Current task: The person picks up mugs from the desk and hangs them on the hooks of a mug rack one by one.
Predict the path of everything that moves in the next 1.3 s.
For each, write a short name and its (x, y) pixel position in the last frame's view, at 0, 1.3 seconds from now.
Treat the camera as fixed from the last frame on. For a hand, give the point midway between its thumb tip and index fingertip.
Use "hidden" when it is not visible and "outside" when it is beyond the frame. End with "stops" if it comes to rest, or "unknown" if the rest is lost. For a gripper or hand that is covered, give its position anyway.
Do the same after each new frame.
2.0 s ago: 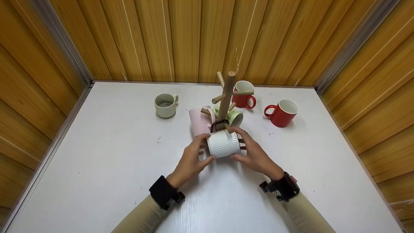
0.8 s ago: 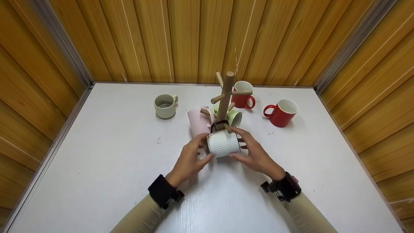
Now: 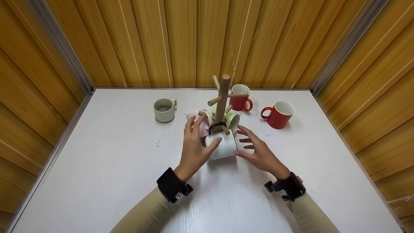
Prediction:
left hand: (216, 129) (224, 125)
right hand: (239, 141) (230, 110)

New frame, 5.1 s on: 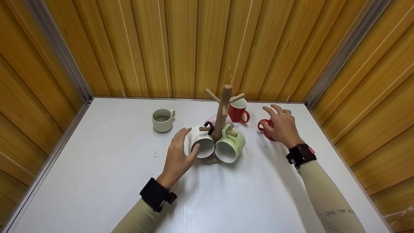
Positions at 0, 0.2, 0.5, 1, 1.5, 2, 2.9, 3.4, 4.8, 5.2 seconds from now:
red mug with white inside: (272, 129) (272, 129) (272, 129) (272, 129) (271, 130) (272, 130) (275, 127) (272, 124) (254, 135) (245, 138)

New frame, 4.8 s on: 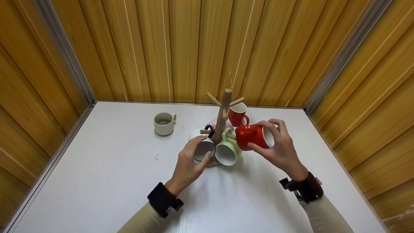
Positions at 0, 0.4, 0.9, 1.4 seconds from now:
red mug with white inside: (254, 137) (244, 140) (237, 144) (225, 147)
right hand: (257, 137) (248, 141) (241, 145) (231, 145)

